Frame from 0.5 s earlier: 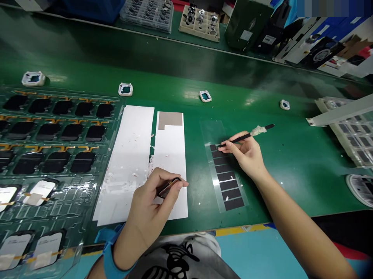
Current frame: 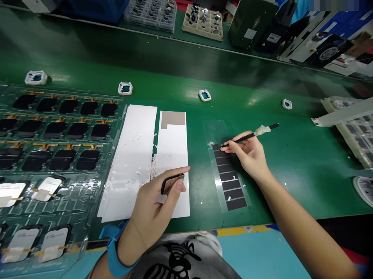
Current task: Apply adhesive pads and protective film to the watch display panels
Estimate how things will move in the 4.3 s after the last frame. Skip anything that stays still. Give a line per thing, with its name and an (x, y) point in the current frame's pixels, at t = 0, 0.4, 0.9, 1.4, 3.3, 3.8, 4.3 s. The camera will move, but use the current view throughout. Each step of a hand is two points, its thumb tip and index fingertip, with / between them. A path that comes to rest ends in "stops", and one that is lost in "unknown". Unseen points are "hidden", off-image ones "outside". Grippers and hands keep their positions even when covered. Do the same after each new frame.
black tweezers with tape wrap: (251, 136) (284, 163) (236, 207) (233, 203) hidden hidden hidden
watch display panel: (172, 183) (175, 181) (174, 179) (174, 179) (57, 193) (74, 193) (74, 193)
watch display panel: hidden outside outside outside outside outside (56, 192)
left hand: (179, 181)/(188, 169) (181, 180)/(187, 162) (177, 184)/(183, 153) (176, 184)/(181, 152) (64, 200)/(69, 198) outside (23, 186)/(49, 189)
right hand: (228, 141)/(235, 140) (233, 160)/(245, 159) (192, 189)/(201, 194) (192, 187)/(201, 190) unknown

